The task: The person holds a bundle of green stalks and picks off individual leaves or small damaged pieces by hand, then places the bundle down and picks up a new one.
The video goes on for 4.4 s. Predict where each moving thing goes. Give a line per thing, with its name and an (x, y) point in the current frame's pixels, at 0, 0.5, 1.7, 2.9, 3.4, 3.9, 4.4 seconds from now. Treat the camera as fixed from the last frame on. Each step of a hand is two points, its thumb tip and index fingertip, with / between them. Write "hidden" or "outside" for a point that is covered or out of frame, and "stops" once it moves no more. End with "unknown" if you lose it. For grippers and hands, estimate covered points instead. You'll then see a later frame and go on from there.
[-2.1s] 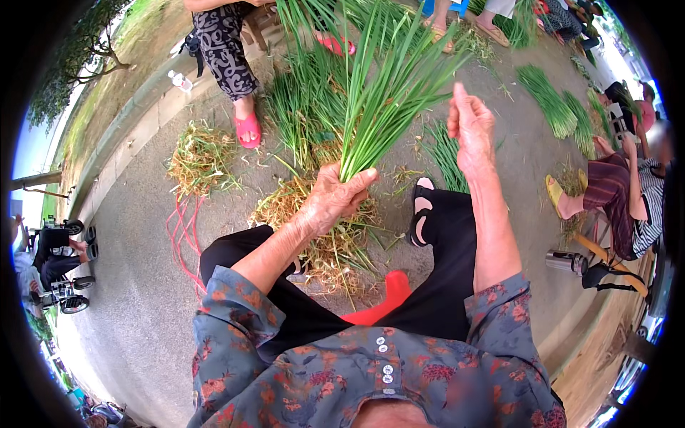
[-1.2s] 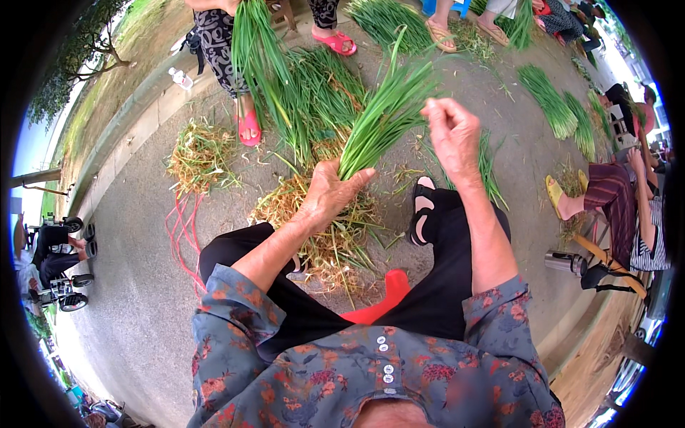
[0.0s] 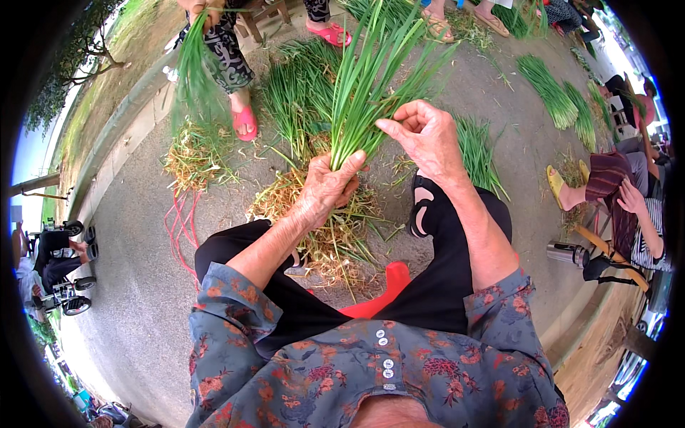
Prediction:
bundle of green stalks: (360, 111) (361, 110) (365, 111) (376, 121) (406, 128) (406, 123) (421, 121)
left hand: (361, 152)/(364, 170) (363, 156)/(357, 167) (364, 160)/(359, 170) (368, 170)/(380, 190) (380, 159)/(404, 172) (375, 158)/(412, 175) (377, 170)/(381, 171)
right hand: (389, 120)/(397, 123) (445, 86)/(446, 85) (472, 80)/(468, 81) (390, 112)/(351, 133) (387, 99)/(375, 97) (398, 95)/(385, 96) (417, 91)/(406, 90)

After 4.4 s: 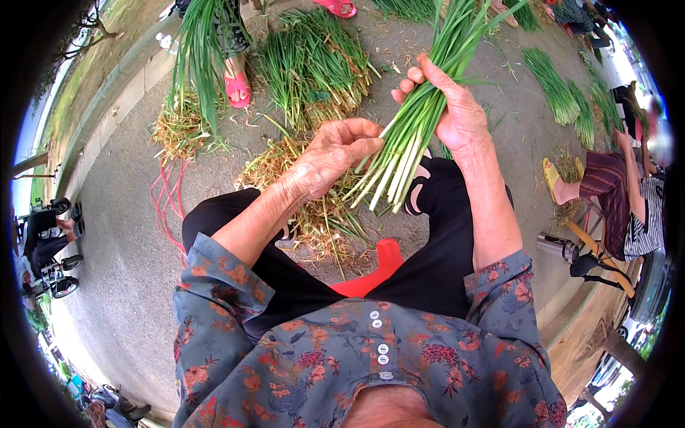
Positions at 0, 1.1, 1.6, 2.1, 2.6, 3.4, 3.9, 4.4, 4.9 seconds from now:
bundle of green stalks: (432, 94) (425, 95) (426, 90) (437, 94) (406, 96) (414, 92) (423, 92) (419, 90) (425, 93)
left hand: (382, 140)/(385, 142) (390, 160)/(392, 132) (379, 153)/(391, 141) (373, 149)/(368, 143) (375, 137)/(377, 127) (378, 145)/(393, 127) (379, 126)/(376, 120) (388, 138)/(385, 124) (377, 128)/(382, 113)
right hand: (431, 63)/(418, 61) (410, 66)/(408, 80) (412, 68)/(410, 80) (432, 62)/(427, 76) (387, 78)/(388, 86) (401, 70)/(396, 84) (414, 67)/(407, 81) (412, 65)/(406, 74) (419, 67)/(416, 75)

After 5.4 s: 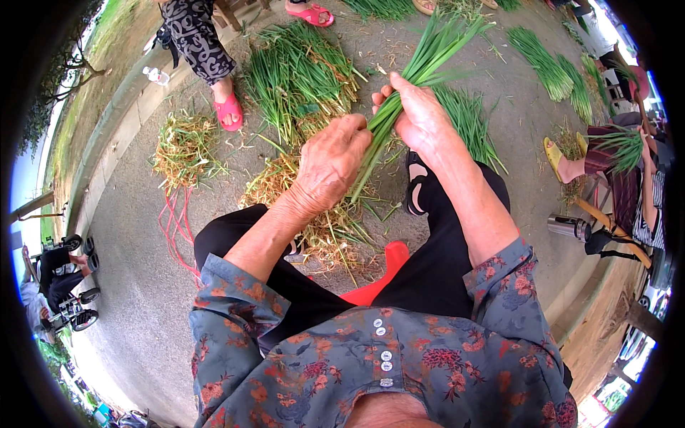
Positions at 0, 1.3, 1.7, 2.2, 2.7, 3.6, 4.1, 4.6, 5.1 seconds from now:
bundle of green stalks: (402, 94) (447, 73) (438, 69) (464, 68) (439, 61) (448, 63) (441, 69) stops
left hand: (360, 148)/(367, 137) (376, 228)/(376, 213) (360, 230)/(364, 211) (316, 115)/(356, 140) (309, 99)/(364, 113) (363, 120)/(374, 126) (364, 115)/(370, 112) (370, 120)/(367, 129) (354, 129)/(352, 130)
right hand: (391, 72)/(389, 80) (438, 56)/(433, 62) (423, 57)/(422, 62) (466, 43)/(455, 57) (445, 32)/(431, 43) (464, 34)/(446, 33) (442, 35)/(437, 40) (429, 37)/(424, 42) (442, 34)/(432, 36)

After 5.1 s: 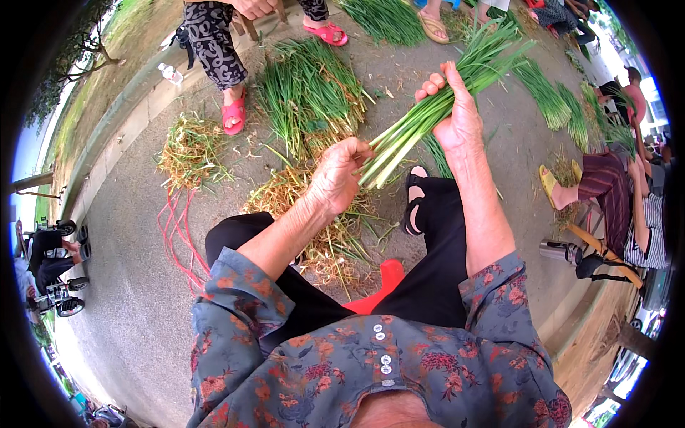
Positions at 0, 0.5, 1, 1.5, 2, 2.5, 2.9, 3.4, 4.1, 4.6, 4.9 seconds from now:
bundle of green stalks: (445, 101) (435, 98) (405, 110) (380, 119) (365, 133) (359, 135) (368, 129) (369, 117) (373, 125) (396, 153) (405, 163)
left hand: (365, 147)/(364, 149) (342, 119)/(379, 140) (399, 188)/(396, 163) (386, 183)/(381, 183) (366, 181)/(359, 195) (343, 158)/(371, 202) (353, 170)/(368, 211) (341, 179)/(350, 211) (340, 181)/(346, 210) (356, 202)/(346, 224) (362, 210)/(349, 229)
right hand: (453, 66)/(443, 67) (443, 65)/(431, 66) (400, 86)/(387, 99) (405, 87)/(388, 92) (472, 78)/(459, 71) (468, 84)/(464, 83) (493, 86)/(489, 86) (531, 103)/(538, 88) (517, 102)/(517, 103) (508, 95)/(507, 84) (494, 97)/(489, 86)

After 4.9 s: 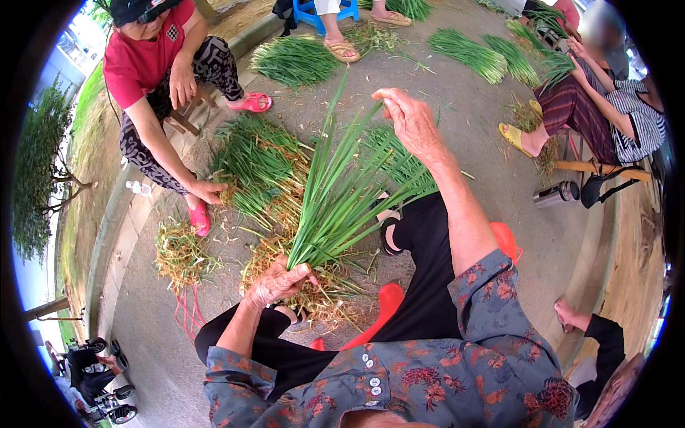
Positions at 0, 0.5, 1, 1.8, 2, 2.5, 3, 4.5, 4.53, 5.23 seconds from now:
bundle of green stalks: (335, 205) (335, 204) (332, 206) (344, 216) (353, 221) (345, 220) (326, 208) (320, 211) (320, 210) (299, 199)
left hand: (308, 265)/(313, 281) (308, 261)/(312, 281) (308, 258)/(312, 282) (313, 276)/(310, 292) (315, 279)/(311, 295) (310, 277)/(306, 292) (303, 261)/(304, 284) (295, 259)/(301, 283) (294, 259)/(300, 282) (279, 252)/(296, 276)
right hand: (388, 100)/(378, 93) (393, 101)/(392, 100) (379, 102)/(369, 90) (406, 94)/(395, 76) (410, 97)/(399, 87) (420, 99)/(419, 99) (388, 103)/(381, 94) (388, 92)/(388, 82) (391, 89)/(392, 82) (358, 127)/(351, 124)

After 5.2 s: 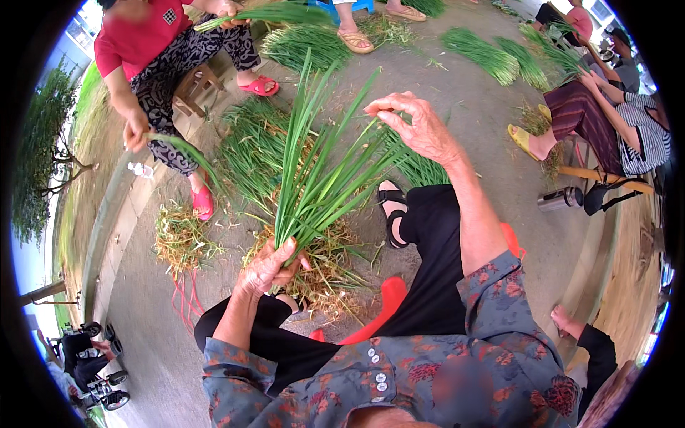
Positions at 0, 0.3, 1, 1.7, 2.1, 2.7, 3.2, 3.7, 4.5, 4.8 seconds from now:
bundle of green stalks: (312, 184) (312, 188) (307, 181) (308, 185) (305, 183) (298, 173) (266, 156) (273, 158) (299, 167) (300, 166)
left hand: (290, 238)/(304, 264) (291, 234)/(307, 262) (284, 233)/(304, 263) (289, 233)/(305, 263) (288, 232)/(303, 262) (279, 225)/(297, 252) (257, 217)/(279, 240) (261, 217)/(280, 241) (281, 230)/(295, 243) (282, 231)/(296, 240)
right hand: (379, 114)/(372, 111) (381, 118)/(376, 116) (406, 88)/(394, 83) (367, 123)/(359, 116) (365, 127)/(364, 123) (410, 86)/(408, 88) (365, 134)/(363, 133) (336, 145)/(348, 143) (407, 84)/(404, 78) (398, 96)/(388, 87)

